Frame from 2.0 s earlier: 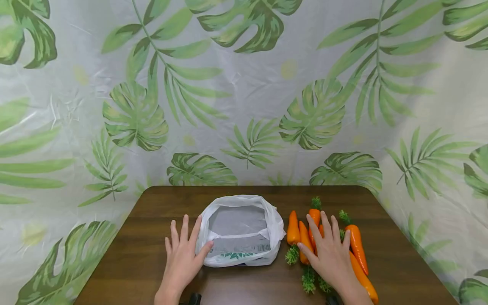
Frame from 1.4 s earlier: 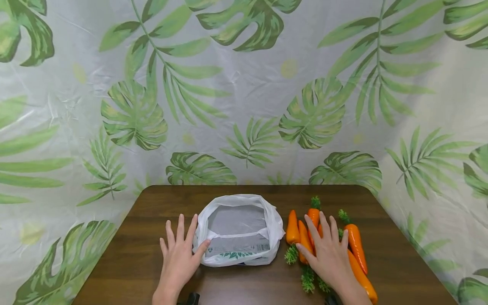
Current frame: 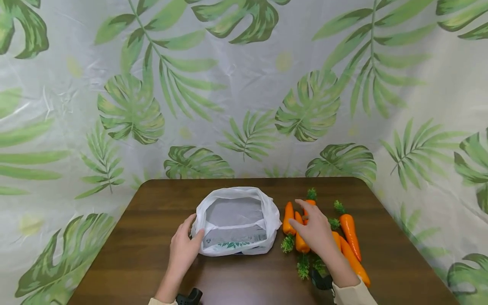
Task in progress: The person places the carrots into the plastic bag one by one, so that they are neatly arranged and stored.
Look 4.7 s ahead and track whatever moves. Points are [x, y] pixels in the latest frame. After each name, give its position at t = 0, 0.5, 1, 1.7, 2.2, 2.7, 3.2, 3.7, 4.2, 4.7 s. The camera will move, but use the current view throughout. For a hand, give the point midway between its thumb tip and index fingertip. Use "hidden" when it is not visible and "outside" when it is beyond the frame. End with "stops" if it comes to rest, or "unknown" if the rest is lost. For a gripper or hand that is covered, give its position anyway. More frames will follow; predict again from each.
orange carrot with green top: [289, 220] [289, 219] [286, 219] [287, 219] [286, 219] [288, 216] [290, 213] [290, 206] [281, 200] [260, 208]
right hand: [294, 208] [287, 219] [284, 224] [285, 224] [288, 222] [292, 217] [295, 213] [297, 205] [288, 201] [268, 209]

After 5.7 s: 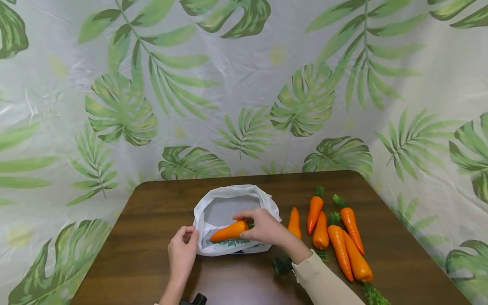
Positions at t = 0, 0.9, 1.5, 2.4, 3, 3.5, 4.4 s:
orange carrot with green top: [294, 225] [294, 225] [294, 225] [294, 225] [294, 225] [294, 225] [291, 239]
right hand: [240, 226] [242, 232] [243, 232] [246, 223] [260, 219] [276, 218] [286, 223]

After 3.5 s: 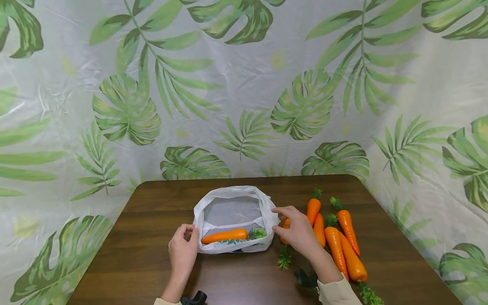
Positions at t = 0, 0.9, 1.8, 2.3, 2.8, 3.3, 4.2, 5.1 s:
orange carrot with green top: [285, 230] [288, 229] [285, 227] [286, 227] [287, 223] [287, 217] [278, 206] [263, 203]
right hand: [275, 218] [284, 223] [287, 224] [290, 225] [291, 222] [291, 218] [283, 209] [272, 207]

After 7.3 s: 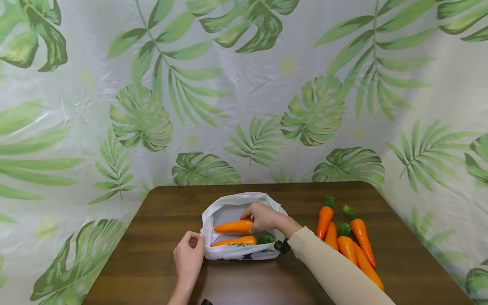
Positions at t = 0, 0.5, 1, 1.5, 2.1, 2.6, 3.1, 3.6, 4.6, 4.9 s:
right hand: [248, 224] [245, 225] [248, 223] [261, 221] [259, 215] [264, 220] [265, 226] [270, 221] [286, 213] [301, 215]

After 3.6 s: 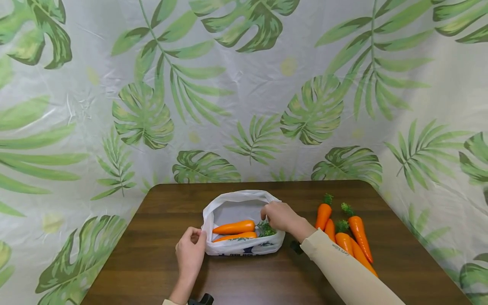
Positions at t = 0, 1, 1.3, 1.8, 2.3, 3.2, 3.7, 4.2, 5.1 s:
orange carrot with green top: [329, 230] [329, 230] [329, 230] [329, 230] [327, 243] [318, 235] [321, 233] [329, 225] [326, 210]
right hand: [270, 218] [285, 210] [300, 212] [320, 222] [322, 232] [314, 236] [319, 233] [328, 222] [330, 211]

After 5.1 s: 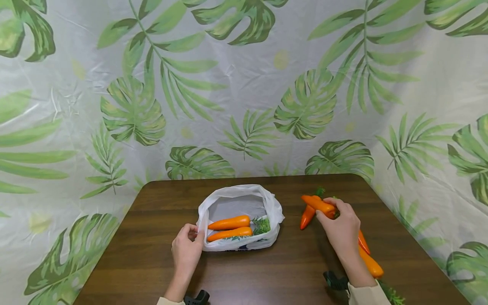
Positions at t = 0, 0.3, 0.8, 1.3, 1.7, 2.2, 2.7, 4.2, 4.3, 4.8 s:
orange carrot with green top: [319, 205] [312, 201] [300, 196] [287, 194] [275, 194] [260, 195] [247, 198] [226, 207] [227, 208] [228, 210]
right hand: [323, 205] [317, 200] [306, 195] [294, 193] [282, 193] [266, 194] [253, 195] [234, 201] [235, 203] [238, 207]

